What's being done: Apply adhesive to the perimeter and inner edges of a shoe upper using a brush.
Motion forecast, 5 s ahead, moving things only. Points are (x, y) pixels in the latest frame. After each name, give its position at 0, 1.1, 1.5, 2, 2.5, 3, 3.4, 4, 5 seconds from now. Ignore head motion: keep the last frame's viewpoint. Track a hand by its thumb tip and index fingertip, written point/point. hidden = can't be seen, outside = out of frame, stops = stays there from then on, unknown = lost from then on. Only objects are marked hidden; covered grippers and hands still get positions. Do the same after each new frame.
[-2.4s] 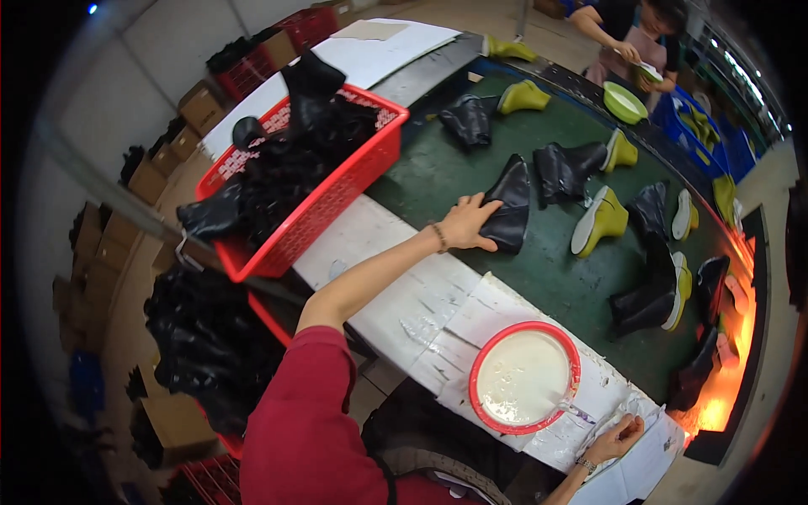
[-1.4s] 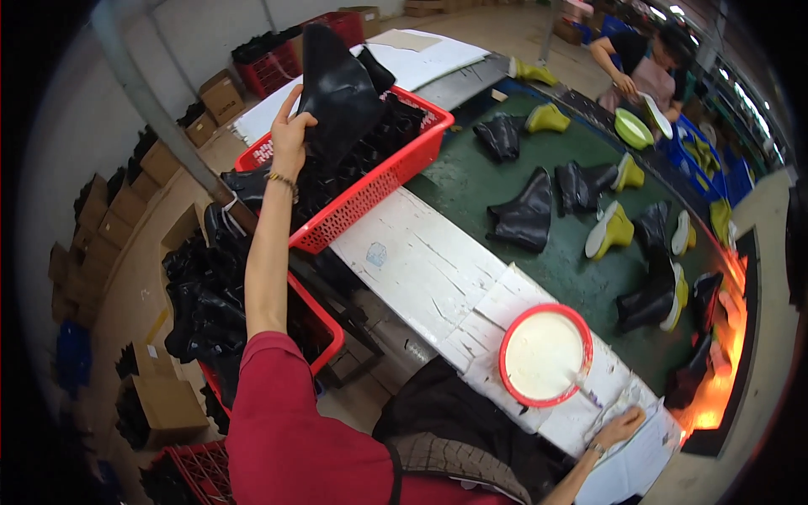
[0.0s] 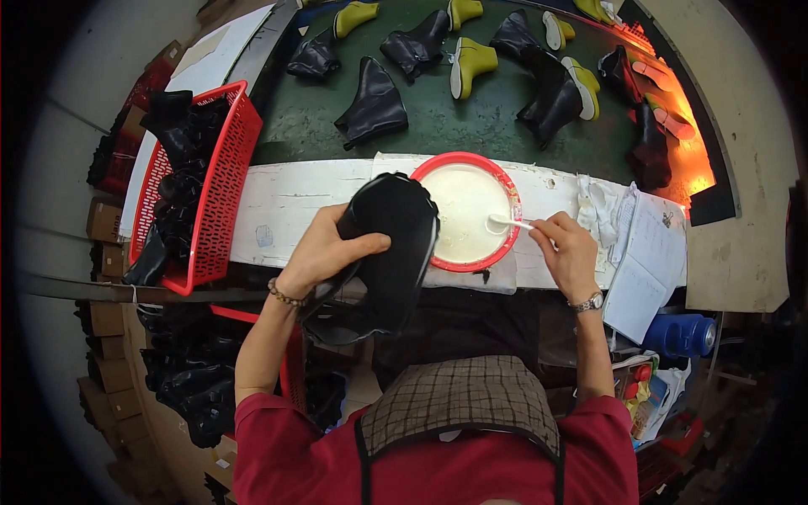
black leather boot upper: (379, 256) (397, 237) (384, 241) (352, 151) (359, 158) (349, 173) (399, 180) (406, 183) (263, 226)
white toothbrush-style glue brush: (515, 223) (487, 213) (461, 155) (388, 243) (451, 214) (513, 218) (516, 191) (504, 208) (482, 247)
left hand: (386, 242)/(384, 229) (389, 197)/(389, 188) (381, 216)/(382, 205) (331, 143)/(319, 114) (402, 234)/(313, 157) (390, 263)/(302, 187) (416, 278)/(354, 186) (429, 284)/(359, 190) (369, 213)/(308, 176)
right hand: (533, 233)/(537, 228) (498, 218)/(499, 209) (478, 165)/(480, 155) (397, 239)/(378, 212) (427, 235)/(424, 202) (522, 225)/(526, 216) (534, 209)/(532, 191) (527, 217)/(525, 203) (504, 252)/(504, 234)

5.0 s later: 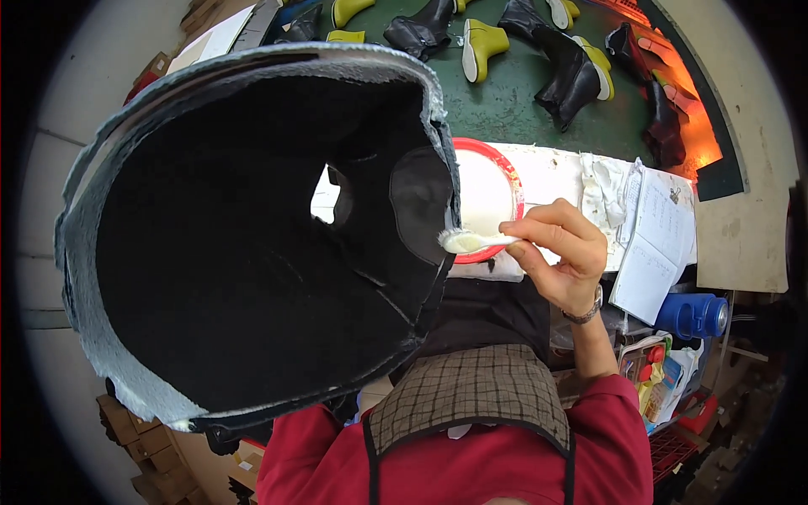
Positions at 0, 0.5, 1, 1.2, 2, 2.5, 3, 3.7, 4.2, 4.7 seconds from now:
black leather boot upper: (259, 234) (279, 174) hidden hidden hidden hidden hidden hidden hidden (430, 295)
white toothbrush-style glue brush: (486, 240) (459, 268) (515, 207) (519, 189) (465, 188) (474, 191) (419, 193) (465, 202) (498, 212) (426, 196)
left hand: (367, 209)/(299, 178) (353, 194)/(289, 181) unknown
right hand: (509, 244)/(508, 226) (481, 275)/(480, 252) (529, 215)/(533, 210) (532, 201)/(531, 190) (485, 190)/(481, 180) (493, 197)/(488, 185) (448, 192)/(442, 176) (473, 210)/(472, 192) (510, 217)/(507, 206) (453, 190)/(445, 174)

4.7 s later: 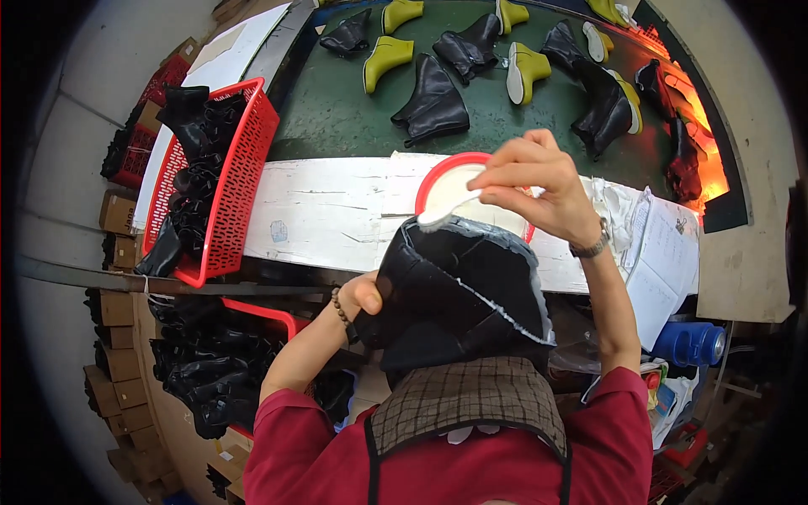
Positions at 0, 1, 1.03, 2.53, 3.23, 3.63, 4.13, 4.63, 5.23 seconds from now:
black leather boot upper: (457, 297) (329, 86) (333, 86) (364, 93) stops
black leather boot upper: (188, 119) (188, 119) (188, 119) (356, 206) (349, 215) (409, 287) (415, 251) (420, 273) (363, 212)
white toothbrush-style glue brush: (460, 203) (576, 195) (578, 194) (575, 191) (535, 227) (528, 226) (507, 220) (481, 195) (532, 231)
left hand: (351, 312)/(415, 261) (327, 116)/(322, 96) (324, 109)/(321, 91) (335, 274)/(333, 252) (343, 200)/(327, 176) (412, 279)/(411, 265) (414, 237)/(409, 224) (426, 262)/(429, 238) (381, 276)/(344, 202)
right hand: (486, 200)/(480, 185) (574, 207)/(564, 210) (575, 207)/(566, 209) (578, 206)/(567, 202) (547, 233)/(551, 227) (541, 233)/(542, 221) (523, 229)/(526, 216) (508, 196)/(506, 184) (546, 235)/(550, 230)

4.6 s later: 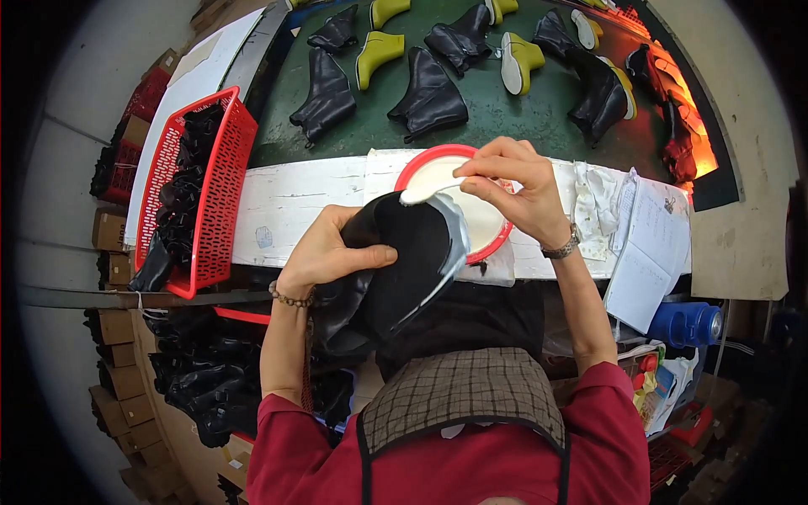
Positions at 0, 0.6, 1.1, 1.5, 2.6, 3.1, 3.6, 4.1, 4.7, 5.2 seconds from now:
black leather boot upper: (394, 269) (340, 212) (328, 201) (389, 178) (420, 200) (395, 159) (360, 185) (387, 254) (431, 290) (457, 291)
white toothbrush-style glue brush: (442, 187) (505, 219) (518, 212) (468, 201) (509, 145) (468, 246) (506, 212) (471, 206) (467, 215) (440, 214)
left hand: (393, 258)/(396, 234) (361, 275)/(319, 204) (317, 258)/(308, 200) (368, 270)/(365, 209) (398, 275)/(378, 216) (366, 245)/(353, 173) (320, 251)/(321, 206) (323, 292)/(334, 252) (356, 300)/(372, 278) (378, 306)/(414, 277)
right hand: (470, 185)/(467, 174) (520, 222)/(524, 217) (530, 222)/(534, 213) (488, 214)/(485, 200) (529, 159)/(531, 145) (490, 251)/(489, 236) (522, 218)/(525, 215) (497, 210)/(497, 195) (492, 214)/(487, 194) (470, 207)/(465, 190)

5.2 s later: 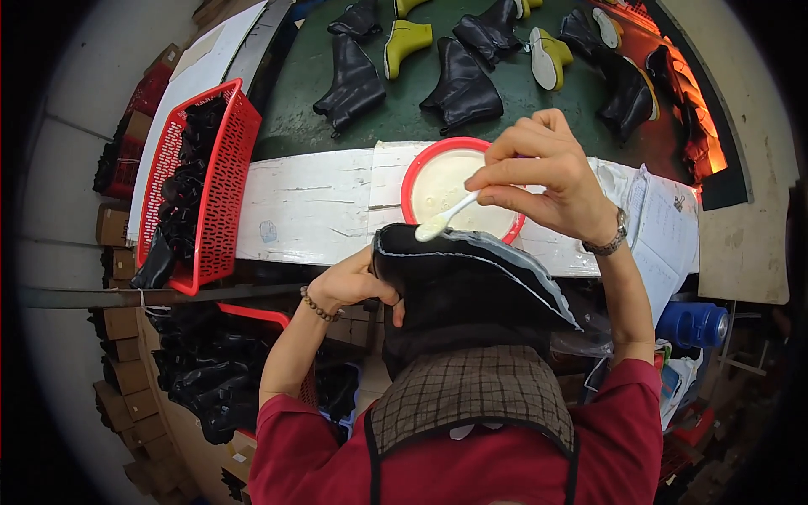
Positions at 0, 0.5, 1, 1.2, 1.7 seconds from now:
black leather boot upper: (467, 288) (394, 172) (366, 139) (385, 144) (422, 212)
white toothbrush-style glue brush: (454, 211) (521, 118) (459, 214) (465, 209) (515, 114)
left hand: (388, 304)/(424, 274) (363, 248)/(347, 185) (354, 223)/(320, 163) (359, 236)/(335, 173) (388, 274)/(357, 227)
right hand: (486, 203)/(482, 186) (548, 134)/(544, 112) (490, 221)/(485, 204) (492, 221)/(489, 203) (533, 127)/(530, 113)

